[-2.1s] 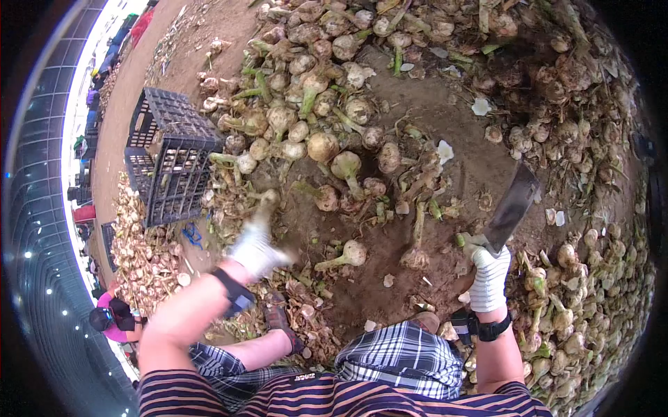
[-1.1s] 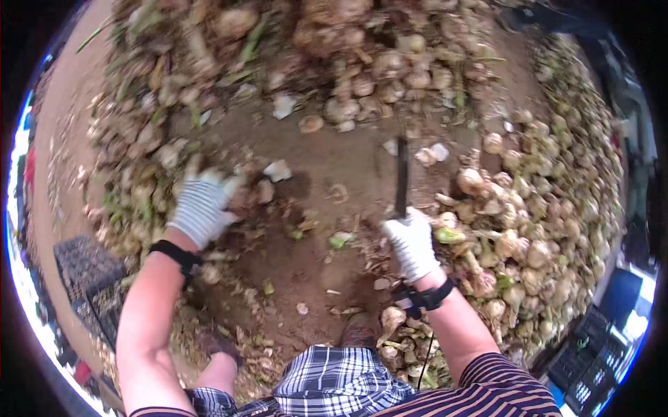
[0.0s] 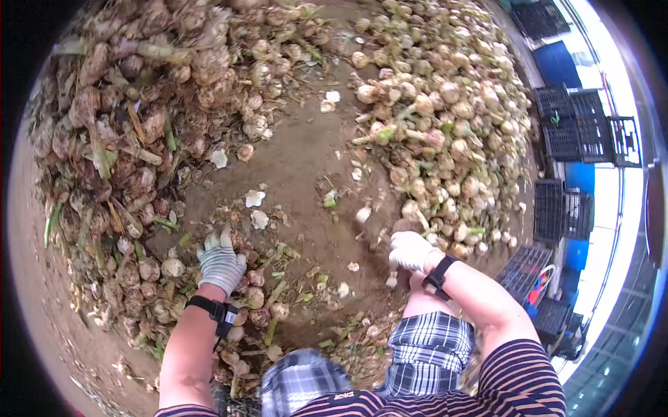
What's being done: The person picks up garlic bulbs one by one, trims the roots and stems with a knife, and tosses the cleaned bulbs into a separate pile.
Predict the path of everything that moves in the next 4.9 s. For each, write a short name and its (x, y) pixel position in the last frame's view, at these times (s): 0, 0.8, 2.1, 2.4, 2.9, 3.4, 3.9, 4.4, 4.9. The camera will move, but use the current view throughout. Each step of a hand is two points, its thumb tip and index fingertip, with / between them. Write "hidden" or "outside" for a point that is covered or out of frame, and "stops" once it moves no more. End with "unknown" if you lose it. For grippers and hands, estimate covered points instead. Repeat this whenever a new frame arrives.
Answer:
cleaver knife: hidden hidden (381, 242) (367, 252) (343, 268) (317, 284) (288, 349) (330, 302) (313, 307)
brownish garlic bulb: hidden hidden hidden hidden hidden (225, 335) (277, 328) (305, 379) (284, 347)
left hand: (242, 258)/(222, 230) (236, 255)/(212, 228) (235, 257)/(217, 226) (239, 254)/(221, 225) (240, 255)/(220, 222) (242, 350)/(219, 310) (293, 338)/(283, 314) (318, 376)/(301, 353) (284, 353)/(282, 323)
right hand: (397, 262)/(395, 256) (444, 331)/(444, 323) (375, 261)/(376, 258) (353, 269)/(351, 265) (344, 231)/(347, 225) (332, 308)/(332, 296) (324, 349)/(324, 343) (349, 318)/(348, 309) (334, 336)/(336, 329)

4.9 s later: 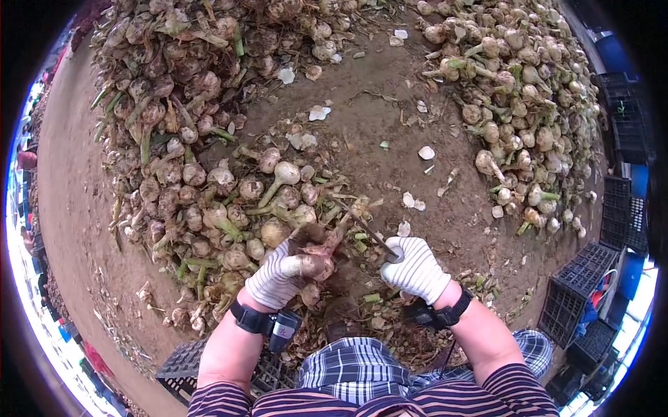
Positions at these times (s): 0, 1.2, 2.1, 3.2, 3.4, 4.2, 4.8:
cleaver knife: (365, 227) (376, 227) (406, 216) (398, 217) (404, 216) (338, 252) (369, 230)
pale garlic bulb with green stem: (287, 173) (332, 203) (328, 214) (539, 124) (537, 114) hidden hidden
pinkish garlic bulb: (269, 160) (269, 160) (269, 160) (269, 160) (269, 160) (339, 222) (338, 204)
left hand: (314, 264)/(323, 234) (335, 225)/(327, 185) (356, 240)/(332, 192) (336, 143)/(329, 97) (264, 171)/(252, 146) (312, 201)/(347, 209) (353, 232)/(334, 186)
right hand: (384, 268)/(388, 263) (404, 248)/(407, 246) (413, 248)/(420, 244) (404, 254)/(408, 256) (410, 254)/(414, 255) (383, 263)/(384, 255) (403, 251)/(408, 249)

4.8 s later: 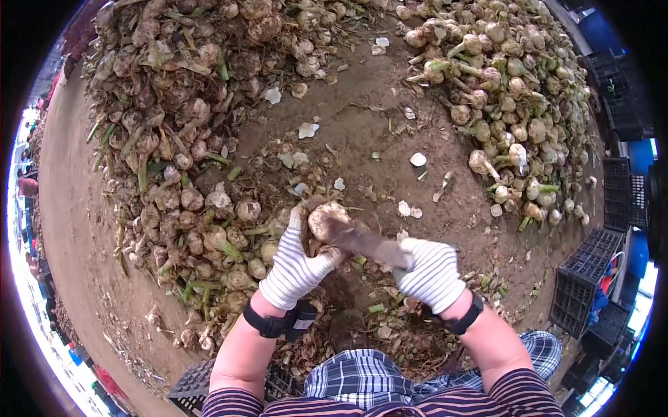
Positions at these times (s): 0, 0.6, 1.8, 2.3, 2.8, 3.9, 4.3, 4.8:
cleaver knife: (363, 243) (397, 239) hidden (401, 229) (374, 240) (400, 246) (378, 247) (397, 243)
pinkish garlic bulb: (329, 221) (333, 247) (285, 215) hidden hidden hidden hidden hidden
pinkish garlic bulb: (285, 216) (285, 216) hidden hidden (330, 217) (340, 273) (325, 256) (358, 180)
left hand: (345, 247)/(324, 203) (367, 269)/(336, 218) (309, 216)/(298, 198) (312, 221)/(302, 195) (340, 234)/(327, 199) (357, 283)/(345, 248) (334, 253)/(327, 220) (328, 168)/(325, 139)
right hand: (399, 261)/(404, 259) (419, 257)/(423, 255) (415, 280)/(416, 275) (409, 270)/(411, 267) (389, 282)/(392, 279) (424, 265)/(426, 260) (394, 277)/(399, 272) (408, 280)/(410, 279)

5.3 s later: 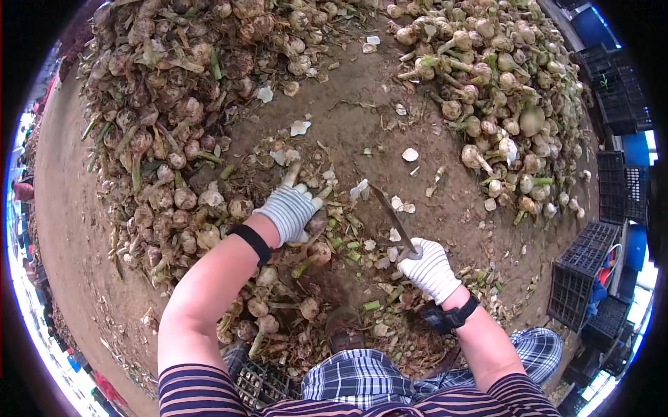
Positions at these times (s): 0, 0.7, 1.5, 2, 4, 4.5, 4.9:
cleaver knife: (392, 219) (324, 261) (349, 235) (371, 272) (409, 240) (357, 231) (358, 277)
brownish garlic bulb: (315, 222) (327, 233) (272, 254) (306, 272) hidden hidden hidden
pale garlic bulb with thick stem: hidden hidden hidden (285, 235) (312, 254) (294, 254) (276, 276)
left hand: (303, 237)/(316, 202) (342, 250)/(333, 224) (281, 248)/(274, 227) (326, 269)/(314, 254) (339, 285)/(303, 227) (275, 244)/(296, 236) (265, 261)/(284, 236)
right hand: (401, 261)/(406, 260) (365, 268)/(375, 262) (364, 283)/(369, 282) (385, 298)/(391, 299) (422, 268)/(426, 259) (367, 282)/(367, 281) (378, 305)/(380, 301)

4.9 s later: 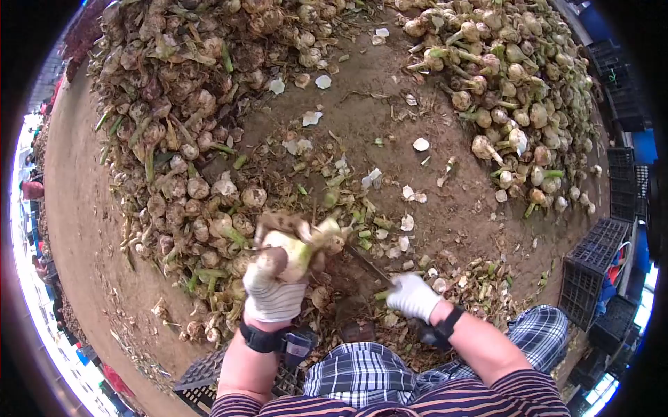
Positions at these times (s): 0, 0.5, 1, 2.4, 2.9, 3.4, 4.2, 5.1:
cleaver knife: (368, 266) (419, 226) (347, 272) (406, 257) (405, 226) (328, 276) (375, 238) (392, 231)
pale garlic bulb with thick stem: (286, 256) (510, 87) hidden hidden hidden hidden hidden hidden
brown garlic bulb with green stem: hidden hidden (336, 244) (280, 202) hidden hidden hidden hidden
reddish garlic bulb: hidden hidden hidden (299, 249) (315, 248) (332, 247) (323, 266) (510, 113)
tan garlic bulb: (254, 196) (254, 196) (254, 196) (254, 196) (254, 196) (254, 196) (254, 196) (286, 211)
left hand: (276, 242)/(295, 218) (333, 264)/(339, 224) (344, 255)/(336, 224) (305, 202)/(307, 182) (315, 253)/(324, 226) (323, 244)/(336, 230) (320, 253)/(331, 235) (276, 212)/(247, 186)
right hand: (388, 294)/(390, 290) (417, 269)/(419, 268) (388, 280)/(393, 272) (415, 285)/(417, 285) (414, 267)/(416, 266) (376, 280)/(381, 274) (397, 274)/(395, 269) (405, 265)/(406, 266)

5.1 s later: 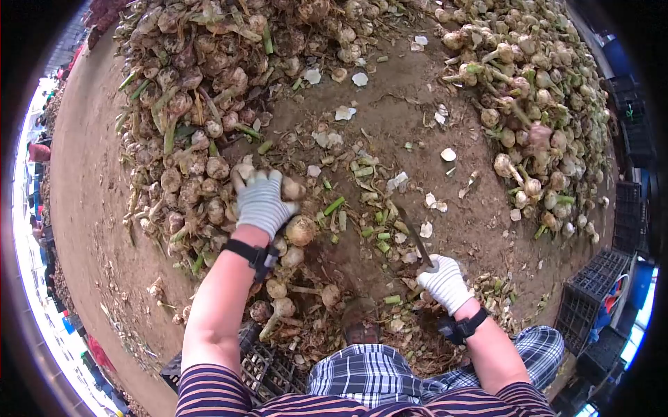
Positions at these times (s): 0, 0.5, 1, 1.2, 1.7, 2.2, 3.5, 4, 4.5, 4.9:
cleaver knife: (413, 236) (370, 246) (360, 265) (422, 242) (415, 223) (453, 228) (409, 262) (360, 265) (462, 232) (377, 254)
reddish garlic bulb: (539, 137) (500, 148) stops
tan garlic bulb: (326, 206) (351, 218) (371, 242) (371, 288) (385, 211) (374, 205) (464, 102) stops
large yellowish garlic bulb: (301, 230) (301, 230) (301, 230) (301, 230) (301, 230) (301, 230) (319, 222) (364, 239) (339, 295) (366, 226)
left hand: (298, 203)/(271, 172) (360, 245)/(349, 199) (387, 258)/(374, 229) (384, 287)/(376, 240) (345, 219)/(329, 201) (372, 195)/(379, 187) (327, 245)/(306, 205) (354, 230)/(368, 232) (345, 281)/(352, 257) (372, 242)/(356, 207)
right hand: (422, 271)/(422, 272) (409, 263)/(410, 257) (399, 268)/(405, 263) (437, 265)/(441, 262) (421, 267)/(420, 267) (443, 273)/(446, 269) (409, 273)/(413, 272) (399, 272)/(401, 267) (461, 253)/(460, 244) (414, 271)/(420, 270)

